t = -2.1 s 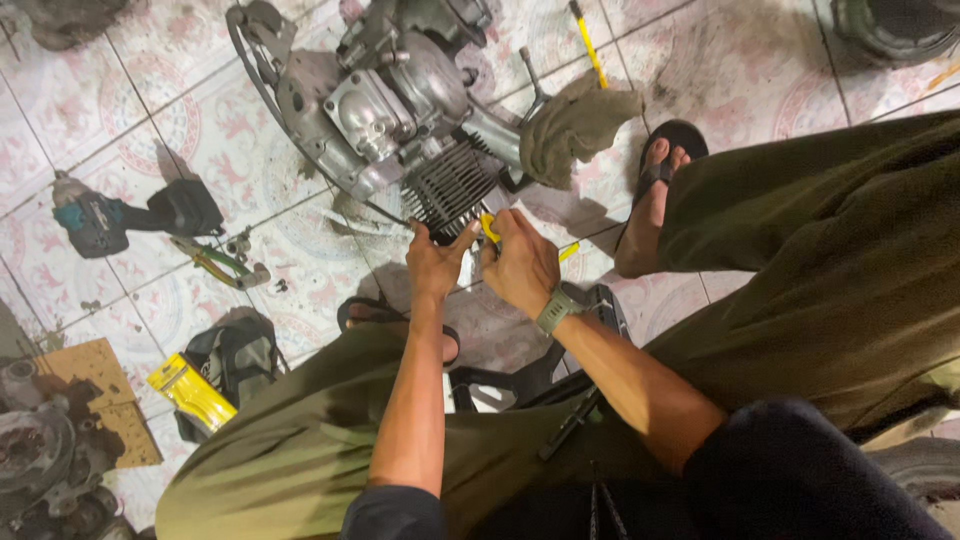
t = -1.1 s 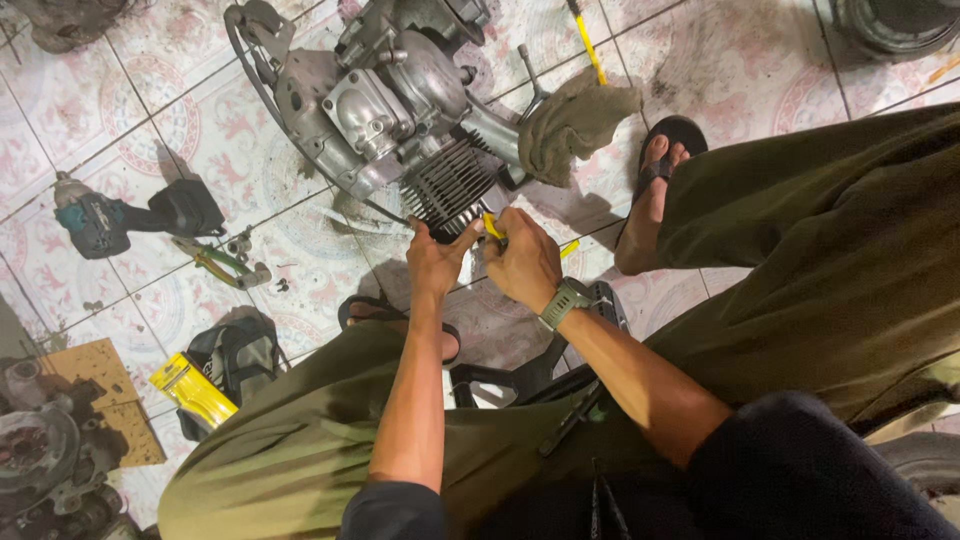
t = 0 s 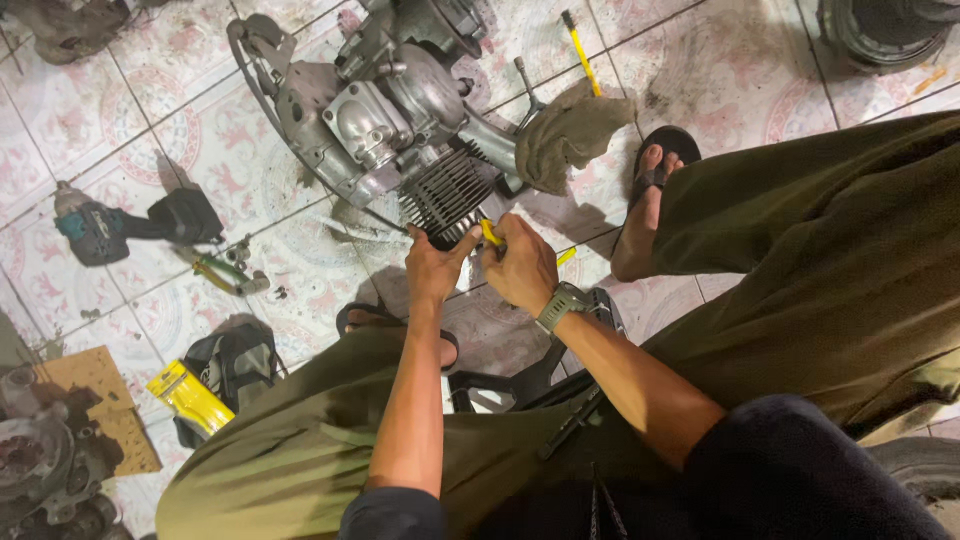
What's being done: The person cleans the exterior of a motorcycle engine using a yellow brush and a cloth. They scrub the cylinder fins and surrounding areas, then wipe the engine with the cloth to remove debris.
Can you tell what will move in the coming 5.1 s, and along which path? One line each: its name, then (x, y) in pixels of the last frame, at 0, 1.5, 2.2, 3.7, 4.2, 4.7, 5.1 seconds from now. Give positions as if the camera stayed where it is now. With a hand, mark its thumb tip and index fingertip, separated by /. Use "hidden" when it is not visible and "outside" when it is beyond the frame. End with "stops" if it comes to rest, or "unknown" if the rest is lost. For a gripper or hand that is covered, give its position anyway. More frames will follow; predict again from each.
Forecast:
yellow utility knife: (490, 234) (489, 236) (487, 235) (531, 216) (539, 212) (552, 230) (540, 228)
left hand: (480, 229)/(414, 229) (456, 242)/(433, 236) (455, 242)/(437, 239) (467, 215)/(416, 225) (477, 230)/(415, 226) (467, 213)/(423, 230) (464, 220)/(417, 230)
right hand: (488, 250)/(497, 238) (494, 240)/(495, 238) (489, 234)/(490, 232) (535, 181)/(537, 178) (544, 171)/(549, 166) (545, 191)/(548, 185) (522, 230)/(525, 227)

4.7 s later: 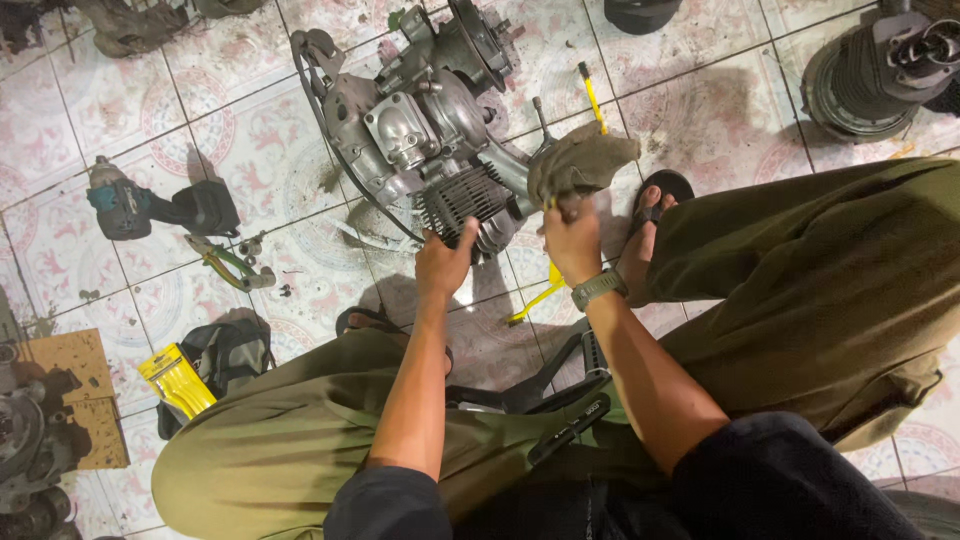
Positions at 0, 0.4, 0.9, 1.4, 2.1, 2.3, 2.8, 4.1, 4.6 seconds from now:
yellow utility knife: (555, 247) (543, 247) (539, 240) (526, 238) (501, 235) stops
silver motorcycle engine: (423, 131) (421, 133) (421, 131) (418, 123) (403, 106) stops
left hand: (481, 218)/(435, 235) (475, 229)/(428, 238) (475, 225)/(426, 234) (485, 213)/(407, 216) (449, 199)/(389, 192) stops
right hand: (552, 211)/(554, 206) (526, 247)/(529, 246) (528, 243)/(526, 242) (517, 241)/(514, 240) (493, 234)/(491, 234) stops

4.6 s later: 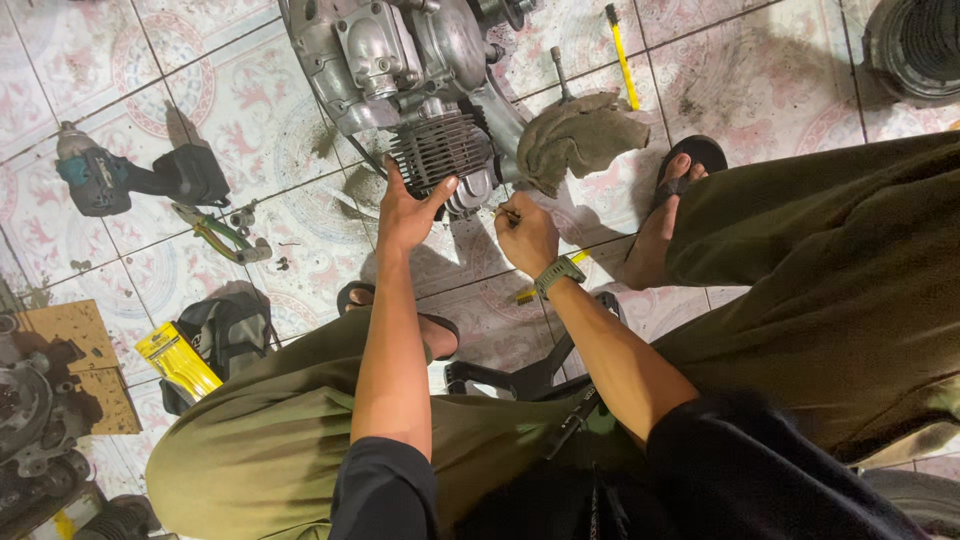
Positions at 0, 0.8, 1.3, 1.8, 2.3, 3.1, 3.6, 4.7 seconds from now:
yellow utility knife: (510, 216) (553, 232) (590, 243) (577, 231) stops
yellow-handled wire brush: (534, 289) (534, 289) (534, 289) (525, 282) (508, 244) (486, 244) (481, 242) (459, 241)
right hand: (500, 214)/(501, 213) (549, 241)/(554, 230) (544, 247)/(543, 237) (515, 279)/(531, 265) (505, 220)/(496, 232) (495, 219)/(499, 209) (488, 219)/(491, 211) (469, 225)/(478, 214)

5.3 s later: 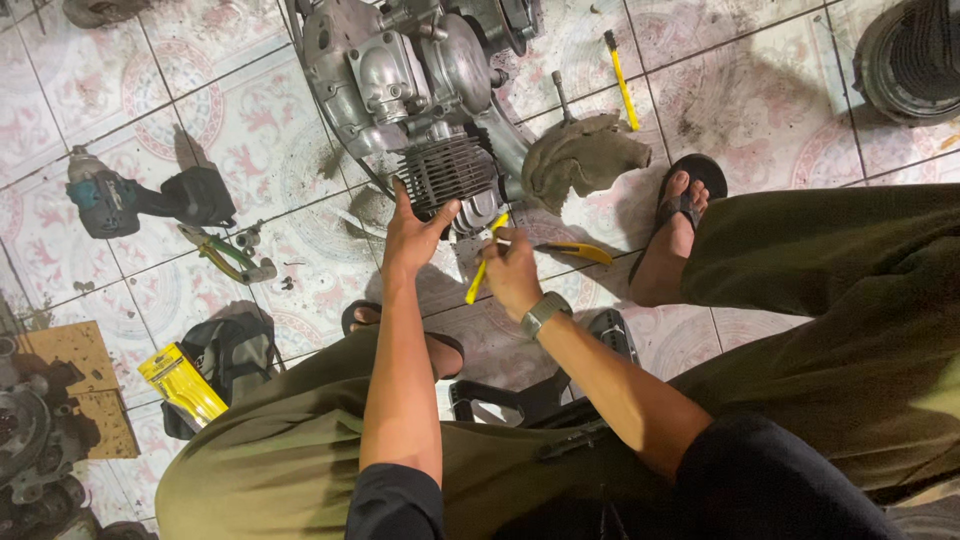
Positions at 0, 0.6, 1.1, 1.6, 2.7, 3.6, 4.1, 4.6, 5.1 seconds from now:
yellow-handled wire brush: (485, 260) (477, 260) (482, 259) (486, 257) (483, 258) (511, 246) (510, 242) (497, 242) (494, 245)
right hand: (488, 241)/(494, 232) (480, 242)/(488, 230) (487, 243)/(493, 230) (490, 241)/(494, 228) (488, 240)/(490, 229) (517, 236)/(517, 217) (509, 229)/(505, 211) (490, 250)/(487, 234) (491, 243)/(488, 235)

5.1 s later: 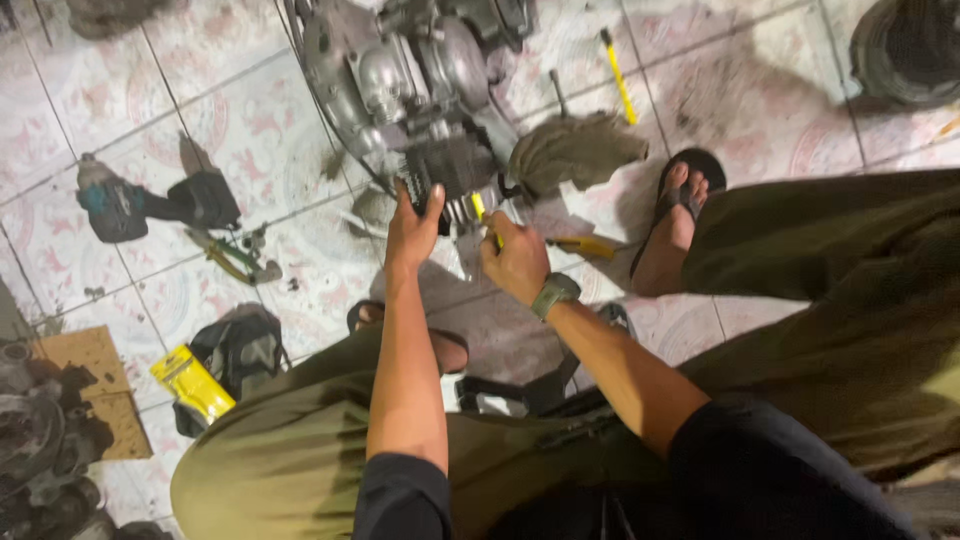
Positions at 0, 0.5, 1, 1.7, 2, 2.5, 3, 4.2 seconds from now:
yellow-handled wire brush: (495, 240) (509, 231) (527, 208) (478, 147) (485, 135) (504, 133) (508, 123) (479, 144)
left hand: (443, 187)/(399, 184) (436, 186)/(397, 186) (455, 203)/(392, 185) (450, 208)/(413, 199) (445, 209)/(408, 201) (447, 207)/(408, 200) (447, 208)/(410, 200) (449, 200)/(411, 194)
right hand: (492, 238)/(488, 230) (506, 228)/(501, 220) (512, 200)/(507, 187) (455, 162)/(452, 157) (459, 151)/(457, 147) (479, 150)/(478, 145) (489, 140)/(479, 137) (456, 160)/(450, 153)

